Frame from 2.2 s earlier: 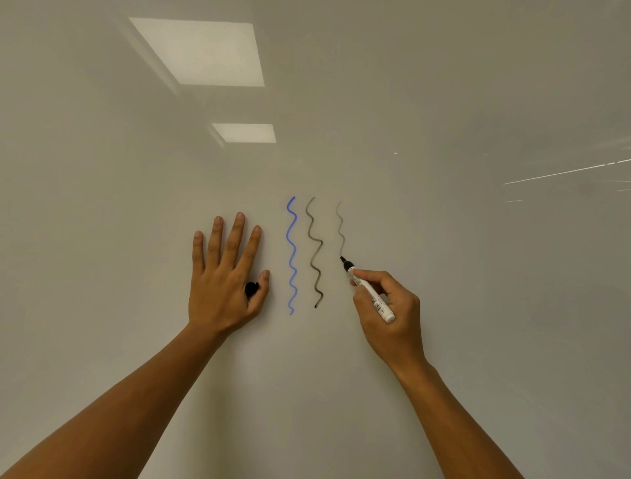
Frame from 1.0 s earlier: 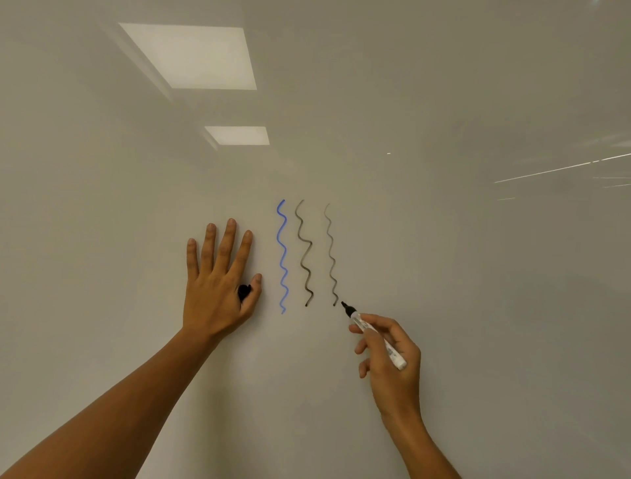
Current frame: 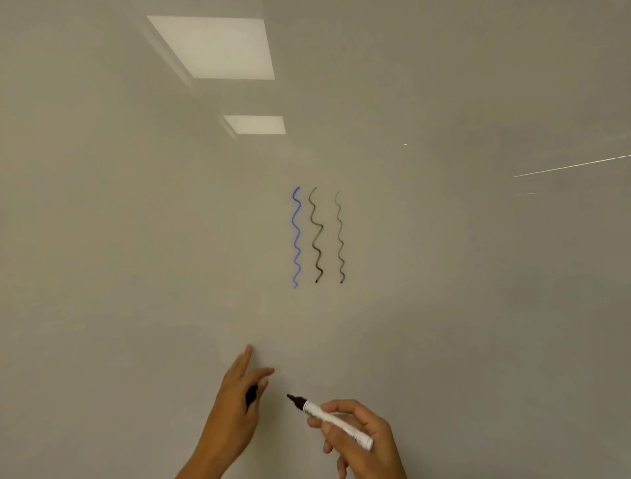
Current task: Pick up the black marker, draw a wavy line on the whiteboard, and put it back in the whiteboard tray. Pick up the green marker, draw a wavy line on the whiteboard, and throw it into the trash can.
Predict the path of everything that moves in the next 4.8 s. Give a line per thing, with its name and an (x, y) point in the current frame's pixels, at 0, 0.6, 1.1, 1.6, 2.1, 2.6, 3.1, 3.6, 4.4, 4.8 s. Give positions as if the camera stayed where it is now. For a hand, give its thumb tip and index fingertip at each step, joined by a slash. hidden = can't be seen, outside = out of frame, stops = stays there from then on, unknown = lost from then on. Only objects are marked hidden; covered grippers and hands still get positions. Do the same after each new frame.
black marker with white barrel: (331, 421) outside outside outside outside outside outside outside outside outside
left hand: (266, 381)/(278, 373) outside/(280, 467) outside outside outside outside outside outside outside outside
right hand: (323, 434)/(319, 420) outside outside outside outside outside outside outside outside outside

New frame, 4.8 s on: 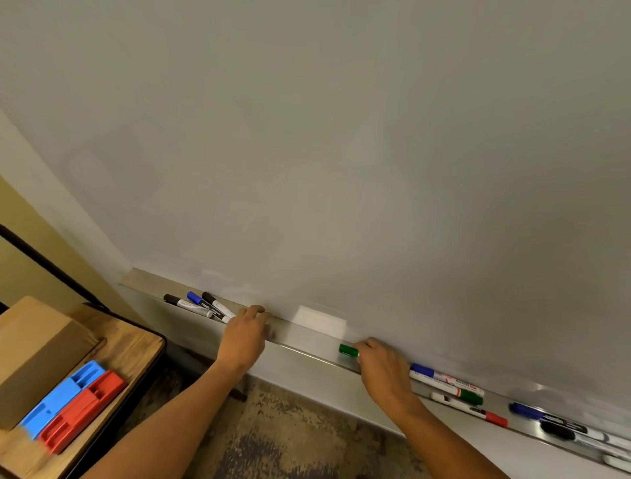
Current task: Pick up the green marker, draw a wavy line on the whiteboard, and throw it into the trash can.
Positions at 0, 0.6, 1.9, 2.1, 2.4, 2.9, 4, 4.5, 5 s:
green marker with white barrel: (363, 358) (349, 362) hidden hidden outside outside hidden hidden hidden
left hand: (262, 330)/(269, 318) (339, 362)/(337, 348) (564, 379)/(507, 363) outside/(533, 354) outside/(569, 280) outside unknown
right hand: (363, 364)/(357, 352) (355, 371)/(342, 352) (542, 382)/(520, 364) outside/(577, 338) outside outside unknown

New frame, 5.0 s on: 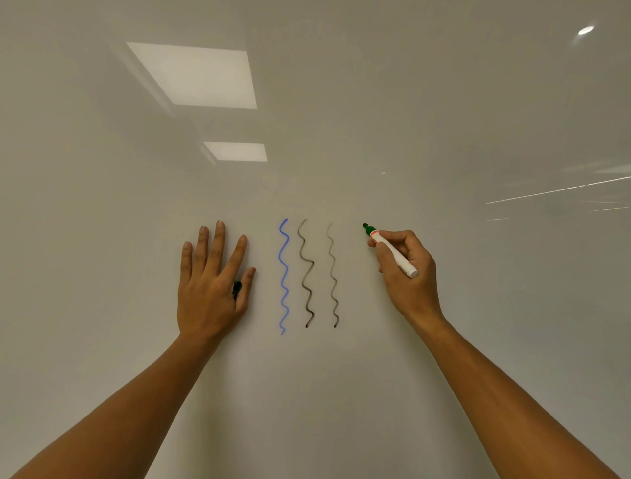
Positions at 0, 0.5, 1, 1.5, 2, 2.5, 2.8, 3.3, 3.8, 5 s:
green marker with white barrel: (391, 251) (390, 299) (394, 355) (403, 376) outside outside outside outside hidden hidden
left hand: (246, 267)/(236, 235) (246, 268)/(236, 236) (244, 269)/(235, 238) (244, 281)/(234, 248) (203, 405)/(222, 392) outside outside outside outside unknown
right hand: (382, 244)/(380, 238) (374, 297)/(373, 292) (377, 348)/(376, 344) (381, 366)/(387, 366) (394, 476)/(384, 470) outside outside outside outside unknown

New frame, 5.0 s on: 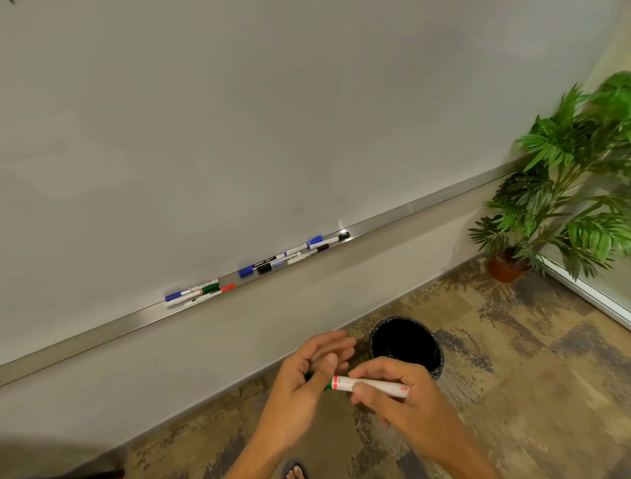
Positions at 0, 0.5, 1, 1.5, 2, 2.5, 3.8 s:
green marker with white barrel: (361, 386) (319, 320) (333, 302) (395, 316) (434, 340) (431, 327) (429, 320)
left hand: (333, 356)/(344, 335) (312, 311)/(316, 281) (320, 303)/(339, 293) (377, 301)/(384, 299) (386, 329)/(389, 332) (399, 321)/(400, 325) (378, 288)/(381, 290)
right hand: (354, 384)/(348, 375) (316, 326)/(315, 323) (327, 308)/(326, 307) (391, 324)/(392, 332) (427, 345)/(433, 355) (426, 334)/(431, 339) (405, 285)/(405, 291)

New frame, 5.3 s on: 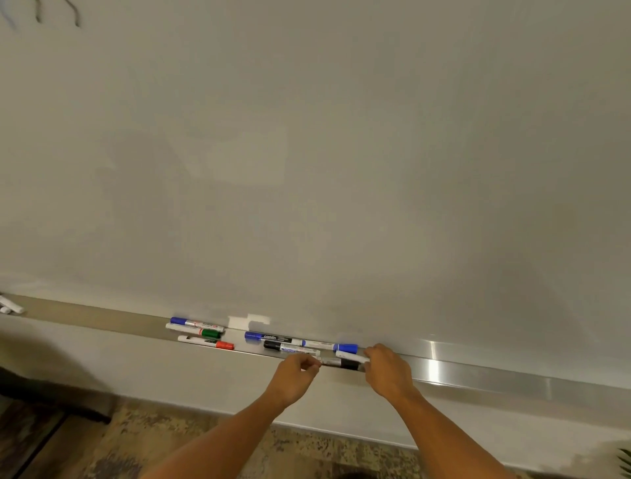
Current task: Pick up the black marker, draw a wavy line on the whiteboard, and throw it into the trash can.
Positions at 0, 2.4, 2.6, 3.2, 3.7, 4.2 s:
black marker with white barrel: (359, 359) hidden hidden outside outside outside

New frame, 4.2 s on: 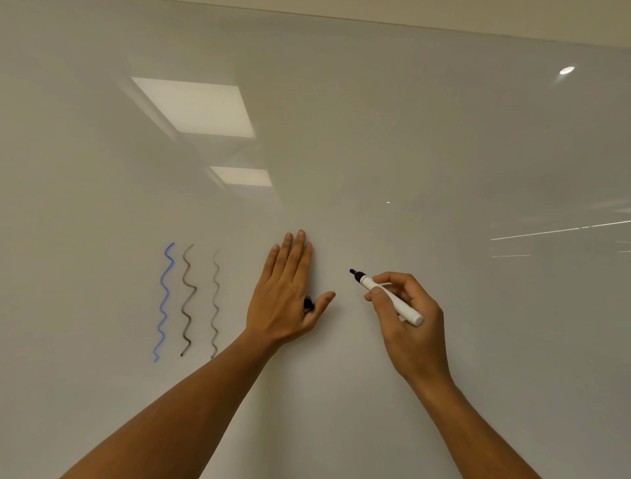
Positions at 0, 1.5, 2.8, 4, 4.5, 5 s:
black marker with white barrel: (388, 297) (365, 321) (379, 398) outside outside outside
left hand: (330, 290)/(304, 241) (328, 290)/(304, 243) (323, 323)/(302, 273) outside outside outside
right hand: (375, 289)/(375, 284) (355, 319)/(355, 307) (364, 396)/(366, 385) outside outside outside

